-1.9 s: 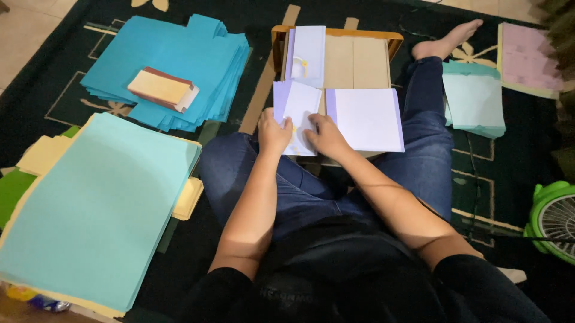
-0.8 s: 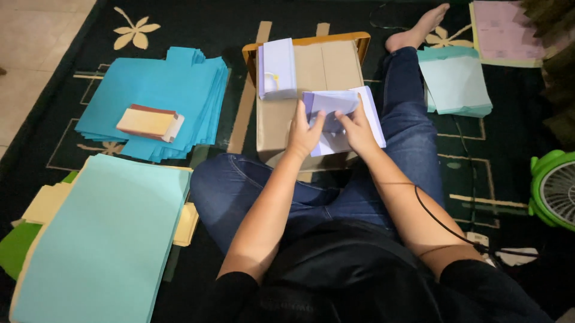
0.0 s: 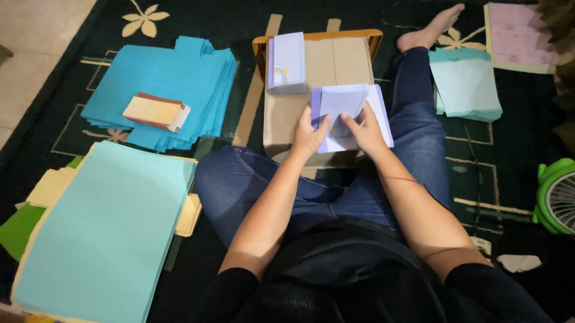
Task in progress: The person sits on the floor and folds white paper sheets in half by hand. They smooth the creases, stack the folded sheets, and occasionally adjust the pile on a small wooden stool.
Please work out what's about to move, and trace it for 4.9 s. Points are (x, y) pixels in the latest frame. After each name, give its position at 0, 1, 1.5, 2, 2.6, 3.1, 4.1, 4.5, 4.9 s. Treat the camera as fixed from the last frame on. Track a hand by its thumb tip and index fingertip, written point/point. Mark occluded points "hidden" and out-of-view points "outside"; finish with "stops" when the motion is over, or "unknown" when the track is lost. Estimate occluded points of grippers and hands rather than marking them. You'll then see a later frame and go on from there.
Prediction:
bunch of folded lavender-white sheets: (340, 109) (346, 110) (348, 115) (326, 95) (343, 96) (331, 96) (271, 61) (272, 69) (273, 72)
left hand: (331, 116)/(318, 99) (323, 116)/(333, 100) (326, 118)/(315, 108) (308, 109)/(301, 103) (316, 116)/(309, 109) (311, 120)/(307, 113) (278, 93)/(259, 72) (276, 96)/(269, 85) (277, 96)/(271, 87)
right hand: (340, 114)/(345, 98) (368, 106)/(371, 95) (369, 113)/(372, 104) (341, 119)/(347, 105) (353, 111)/(355, 103) (351, 107)/(351, 105) (299, 60)/(298, 60) (299, 66)/(297, 66) (299, 71)/(301, 74)

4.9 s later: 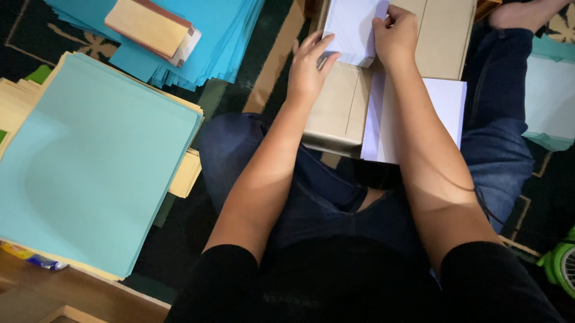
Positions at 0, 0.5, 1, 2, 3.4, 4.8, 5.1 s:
bunch of folded lavender-white sheets: (355, 25) (373, 11) stops
stack of unfolded lavender-white sheets: (413, 119) (413, 119) (419, 93) (460, 108) (459, 175) stops
white sheet with purple edges: hidden hidden hidden hidden (423, 124) (385, 121) (394, 128)
left hand: (339, 54)/(335, 38) (348, 54)/(338, 29) (400, 127)/(413, 109) (390, 120)/(388, 101) (423, 148)/(430, 117) (400, 130)/(403, 103) (397, 131)/(393, 102)
right hand: (378, 20)/(380, 27) (395, 23)/(408, 12) (450, 113)/(476, 101) (483, 129)/(493, 122) (459, 139)/(472, 124) (424, 113)/(416, 87) (417, 164)/(415, 137)

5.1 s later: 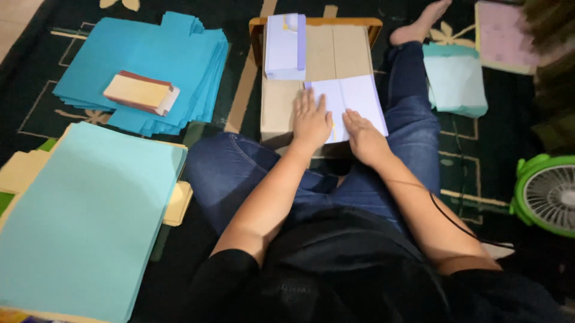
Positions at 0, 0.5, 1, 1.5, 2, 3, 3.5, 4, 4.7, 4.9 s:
white sheet with purple edges: (327, 111) (332, 109) (330, 106) (284, 111) stops
white sheet with purple edges: hidden hidden hidden (351, 109) (351, 109) (346, 103) (331, 108) stops
left hand: (331, 113)/(322, 96) (331, 111)/(317, 91) (324, 110)/(309, 86) (274, 107)/(266, 105) (268, 99)/(252, 94) (344, 103)/(347, 105) (337, 118)/(335, 100) (340, 120)/(335, 102) (339, 120)/(334, 103) (347, 127)/(339, 108)
right hand: (352, 133)/(344, 114) (347, 124)/(356, 105) (339, 126)/(341, 113) (341, 132)/(341, 119) (352, 122)/(350, 111) (365, 119)/(350, 109) (355, 132)/(346, 120) (344, 120)/(344, 101) (344, 126)/(344, 106) (352, 124)/(348, 112)

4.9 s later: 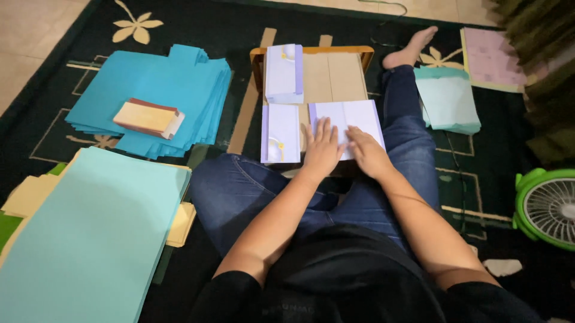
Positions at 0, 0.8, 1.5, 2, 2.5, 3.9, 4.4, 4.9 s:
white sheet with purple edges: (328, 130) (326, 121) (281, 131) stops
white sheet with purple edges: hidden (348, 130) (348, 130) (345, 129) (347, 125) (328, 130) stops
left hand: (345, 144)/(336, 127) (328, 136)/(339, 119) (313, 160)/(308, 138) (352, 143)/(349, 125) (349, 135)/(349, 129) (341, 140)/(337, 122) (341, 141)/(336, 124) (351, 163)/(356, 149)
right hand: (349, 141)/(345, 131) (364, 132)/(357, 125) (352, 138)/(349, 132) (371, 136)/(373, 126) (364, 127)/(357, 121) (348, 141)/(341, 125) (348, 135)/(341, 118) (378, 132)/(372, 122)

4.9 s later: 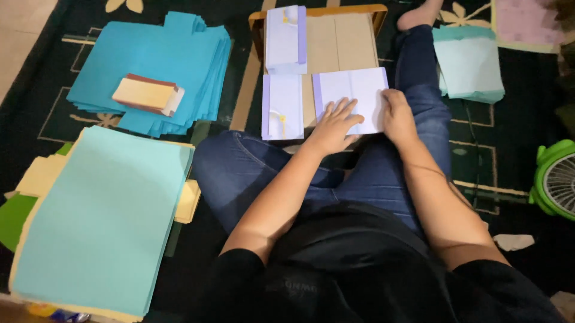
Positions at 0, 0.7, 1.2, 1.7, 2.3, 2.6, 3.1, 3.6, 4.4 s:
white sheet with purple edges: (333, 102) (289, 96) (283, 107) stops
white sheet with purple edges: hidden (350, 101) (352, 100) (355, 99) (343, 95) (338, 102) (331, 105) stops
left hand: (357, 137)/(363, 122) (299, 126)/(310, 102) (329, 129)/(332, 105) (365, 93)/(363, 92) (352, 91)/(340, 73) (342, 98)/(334, 56) (347, 108)/(343, 88) (345, 105)/(340, 88) (345, 119)/(354, 107)
right hand: (388, 103)/(381, 92) (381, 105)/(380, 93) (379, 106)/(381, 95) (388, 94)/(395, 84) (375, 100)/(375, 89) (360, 118)/(355, 106) (355, 107)/(346, 91) (360, 129)/(351, 108) (387, 104)/(386, 99)

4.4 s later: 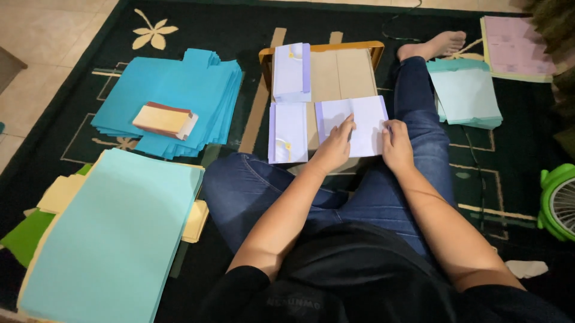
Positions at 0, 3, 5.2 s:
white sheet with purple edges: (335, 127) (284, 129) (284, 129)
left hand: (347, 142)/(354, 131) (481, 313)/(498, 315) unknown

